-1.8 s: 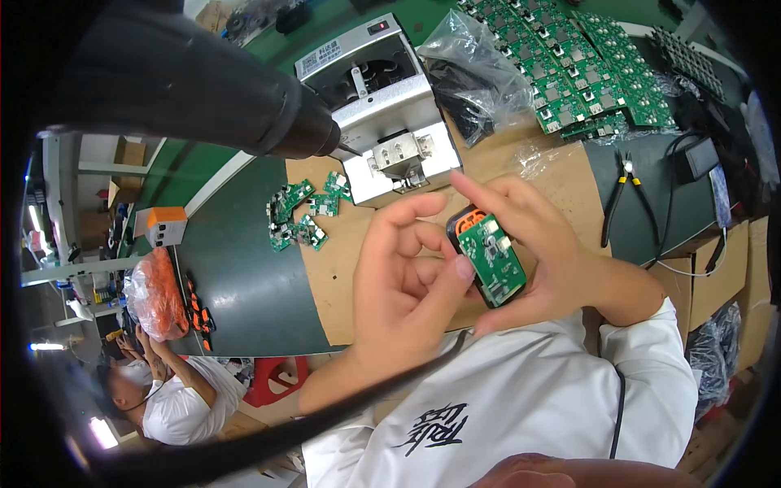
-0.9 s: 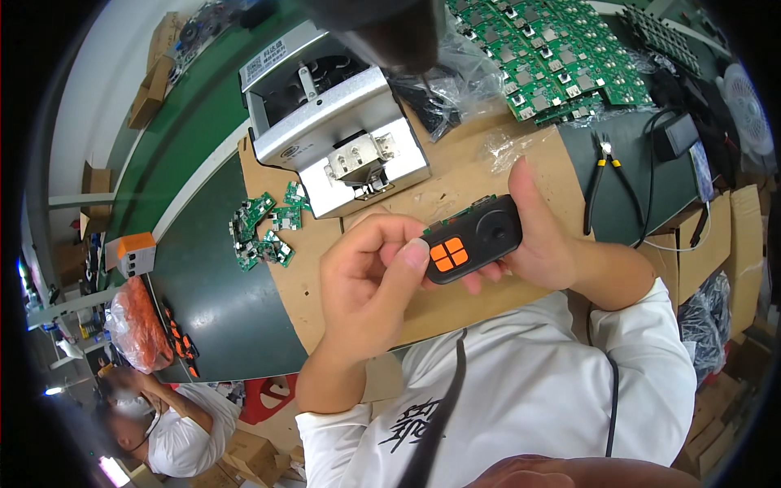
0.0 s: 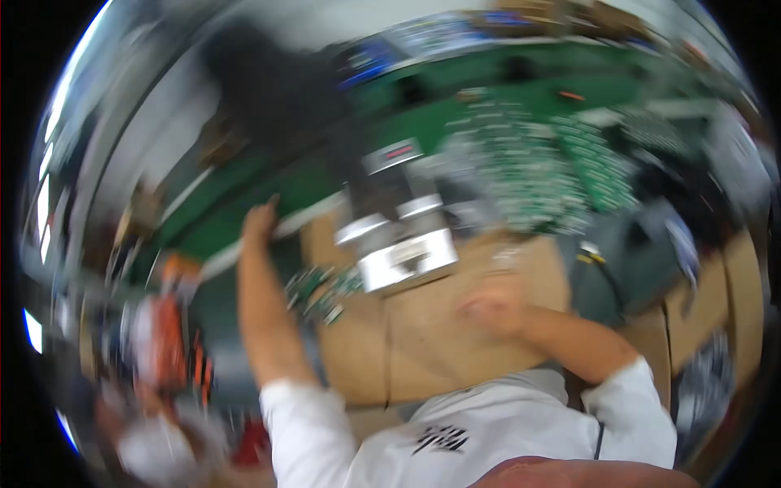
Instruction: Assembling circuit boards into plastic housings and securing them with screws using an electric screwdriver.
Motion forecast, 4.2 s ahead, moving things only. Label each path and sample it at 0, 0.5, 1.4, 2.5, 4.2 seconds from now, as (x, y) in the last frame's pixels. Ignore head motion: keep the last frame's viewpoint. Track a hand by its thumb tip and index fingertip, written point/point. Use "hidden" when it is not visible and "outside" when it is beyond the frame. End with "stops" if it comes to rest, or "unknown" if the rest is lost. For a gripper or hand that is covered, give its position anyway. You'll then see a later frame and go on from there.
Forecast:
black housing with orange buttons and circuit board: (302, 280) (246, 228) stops
black housing with orange buttons: hidden hidden (258, 354) (403, 336) (449, 330)
black housing with orange buttons: hidden hidden (208, 366) (245, 352) (245, 352)
black housing with orange buttons: hidden hidden (216, 349) (259, 337) (259, 337)
black housing with orange buttons: hidden hidden (232, 351) (272, 352) (272, 352)
small green circuit board: hidden hidden hidden (323, 315) (460, 345)
left hand: (278, 216)/(277, 200) (210, 361)/(196, 360) (240, 343)/(221, 339) (339, 333)/(312, 303) (437, 384)/(425, 371)
right hand: (469, 311)/(460, 315) (482, 314)/(481, 324) (465, 323)/(469, 327) (398, 339)/(385, 333) (465, 358)/(435, 326)

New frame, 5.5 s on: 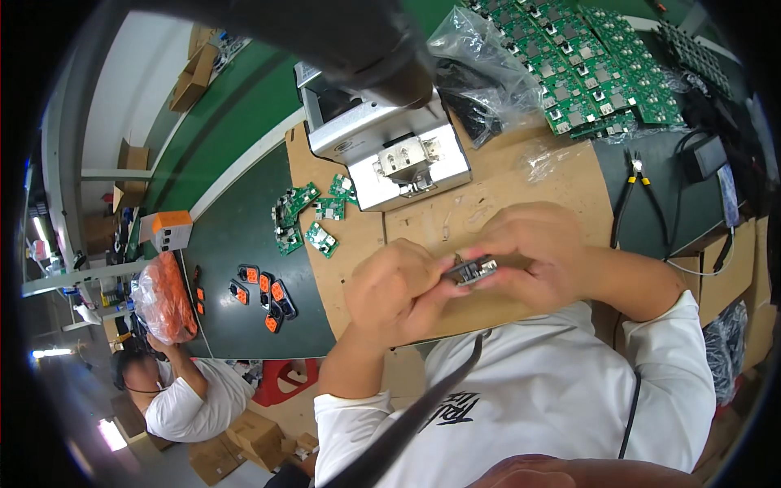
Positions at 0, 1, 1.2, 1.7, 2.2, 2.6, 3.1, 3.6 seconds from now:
black electric screwdriver: (336, 37) (230, 119) (241, 128) (273, 342) (432, 304) (474, 308) (450, 336) outside
black housing with orange buttons: (470, 267) (486, 196) (486, 194) (471, 227) (467, 248) (468, 247) (468, 240) (442, 231)
small green circuit board: (476, 273) (513, 204) (508, 193) (495, 226) (493, 242) (494, 239) (496, 233) hidden
left hand: (470, 282)/(445, 266) (133, 155)/(306, 69) (162, 159)/(322, 79) outside/(304, 273) outside/(415, 339) (479, 396)/(482, 331) (493, 389)/(492, 302) (310, 308)/(312, 173)
right hand: (482, 284)/(471, 255) (505, 152)/(482, 183) (508, 139)/(477, 179) (499, 164)/(463, 220) (495, 181)/(458, 239) (499, 182)/(465, 238) (503, 170)/(473, 226) (483, 256)/(472, 198)

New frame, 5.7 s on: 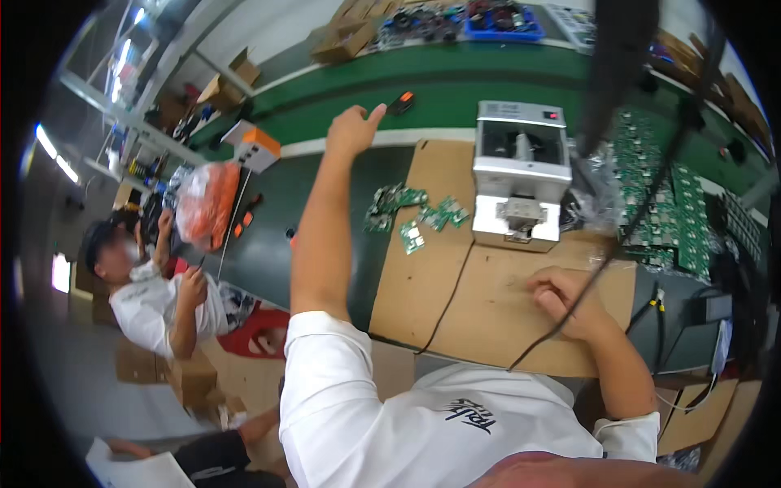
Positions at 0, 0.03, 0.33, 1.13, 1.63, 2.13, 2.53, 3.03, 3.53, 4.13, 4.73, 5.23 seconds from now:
black housing with orange buttons: hidden hidden (326, 271) (414, 279) (460, 366) hidden hidden hidden (451, 389) (522, 273) (530, 298) (520, 281)
small green circuit board: (411, 237) (411, 237) (411, 237) (411, 237) (416, 237) hidden hidden hidden hidden (470, 274) (514, 299) (517, 295)
left hand: (380, 110)/(364, 120) (374, 117)/(357, 125) (341, 275)/(315, 268) (418, 298)/(394, 274) (427, 246)/(419, 226) (462, 386)/(459, 384) (525, 319)/(529, 295) (514, 326)/(519, 301) (450, 404)/(465, 373) (475, 248)/(480, 248) (513, 303)/(516, 264) (516, 306)/(497, 267)
right hand: (534, 303)/(532, 287) (535, 304)/(533, 289) (513, 337)/(514, 319) (476, 302)/(467, 287) (489, 383)/(467, 345) (488, 368)/(465, 338) (481, 335)/(478, 314) (481, 338)/(477, 324) (462, 389)/(437, 358) (534, 265)/(525, 257) (534, 260)/(537, 288) (516, 318)/(517, 276)

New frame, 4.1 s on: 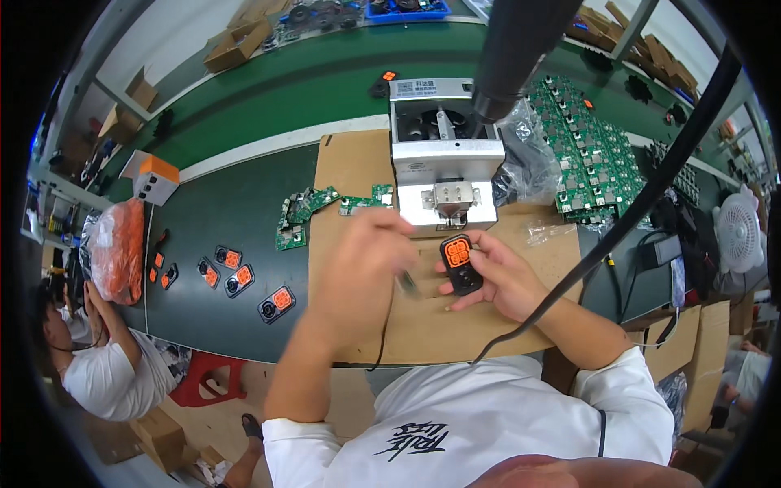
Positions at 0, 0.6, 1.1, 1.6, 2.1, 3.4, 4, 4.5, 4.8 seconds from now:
black electric screwdriver: (519, 49) (519, 49) (519, 49) (519, 49) (519, 49) (388, 113) (626, 228) (616, 235) (639, 226)
black housing with orange buttons: (461, 265) (477, 288) (473, 275) (475, 295) (473, 283) (530, 253) (543, 253) (545, 254) (554, 257)
small green circuit board: (406, 283) (463, 299) (464, 293) (473, 314) (474, 298) (506, 260) (501, 270) (498, 272) (500, 276)
left hand: (404, 252)/(411, 250) (461, 302)/(456, 260) (464, 304)/(434, 268) (463, 325)/(458, 298) (457, 305)/(446, 291) (351, 121)/(453, 115) (621, 362)/(582, 242) (573, 295)/(565, 264) (587, 364)/(569, 258)
right hand: (472, 253)/(459, 245) (471, 248)/(479, 275) (470, 318)/(459, 272) (476, 323)/(475, 292) (471, 309)/(475, 276) (532, 208)/(487, 249) (526, 219)/(480, 269) (525, 227)/(481, 263) (526, 230)/(483, 269)

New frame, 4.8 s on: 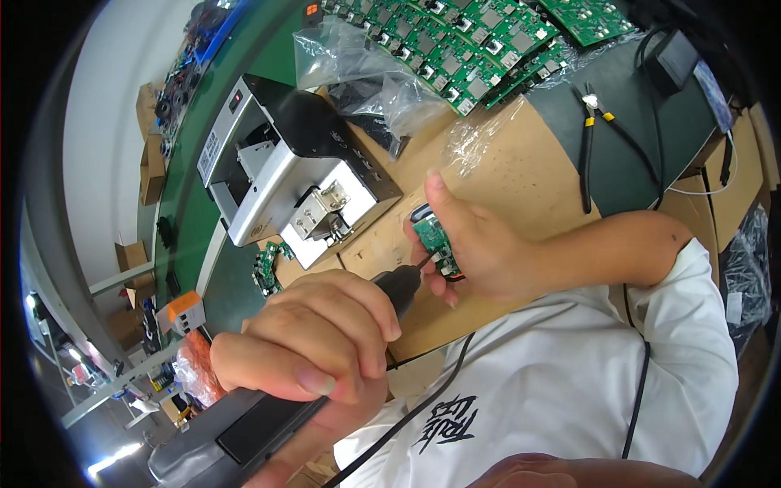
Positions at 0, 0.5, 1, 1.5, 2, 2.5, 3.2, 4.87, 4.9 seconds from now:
black electric screwdriver: (275, 403) (351, 445) (112, 383) (172, 139) stops
black housing with orange buttons: (437, 242) (450, 272) (420, 231) (360, 344) (299, 315) (173, 229) (173, 229) hidden hidden
black housing with orange buttons: (284, 360) (284, 360) (284, 360) (284, 360) (284, 360) (284, 360) (404, 331) (395, 290) (395, 289)
small green circuit board: (437, 245) (414, 248) hidden hidden hidden hidden hidden hidden hidden
small green circuit board: (281, 256) (281, 256) (281, 256) (281, 256) (281, 256) (281, 256) hidden (387, 316) (387, 312)
left hand: outside/(302, 385) (312, 487)/(304, 388) (206, 349)/(180, 252) (395, 307)/(364, 256) (287, 292)/(301, 274) (219, 266)/(211, 263) (326, 307)/(298, 288) (390, 302)/(354, 287) (393, 299)/(366, 287)
right hand: (435, 171)/(413, 247) (409, 179)/(400, 254) (427, 245)/(390, 198) (429, 328)/(394, 266) (436, 328)/(396, 260) (425, 276)/(412, 253) (391, 345)/(392, 334) (407, 315)/(371, 306) (407, 312)/(373, 303)

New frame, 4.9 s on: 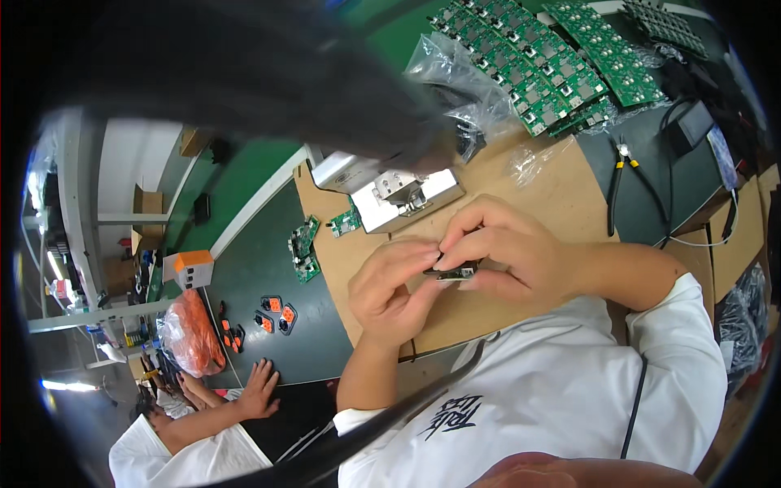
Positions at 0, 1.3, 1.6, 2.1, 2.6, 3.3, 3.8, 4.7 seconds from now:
black electric screwdriver: (269, 79) (238, 167) (270, 185) (345, 340) (367, 330) (353, 342) (259, 269) (233, 121)
black housing with orange buttons: (454, 265) (480, 202) (474, 214) (469, 248) (466, 248) (466, 248) (468, 263) (480, 270)
small green circuit board: (454, 274) (498, 202) (495, 208) (488, 236) (490, 233) (490, 238) (486, 256) (512, 249)
left hand: (450, 273)/(434, 253) (219, 170)/(318, 142) (189, 250)/(344, 132) outside/(371, 315) (462, 341)/(467, 294) (398, 473)/(448, 288) (383, 444)/(470, 152) (477, 248)/(463, 207)
right hand: (468, 281)/(448, 260) (494, 153)/(462, 187) (491, 153)/(452, 197) (481, 178)/(449, 242) (490, 179)/(456, 229) (485, 179)/(458, 233) (460, 203)/(445, 263) (470, 205)/(464, 266)

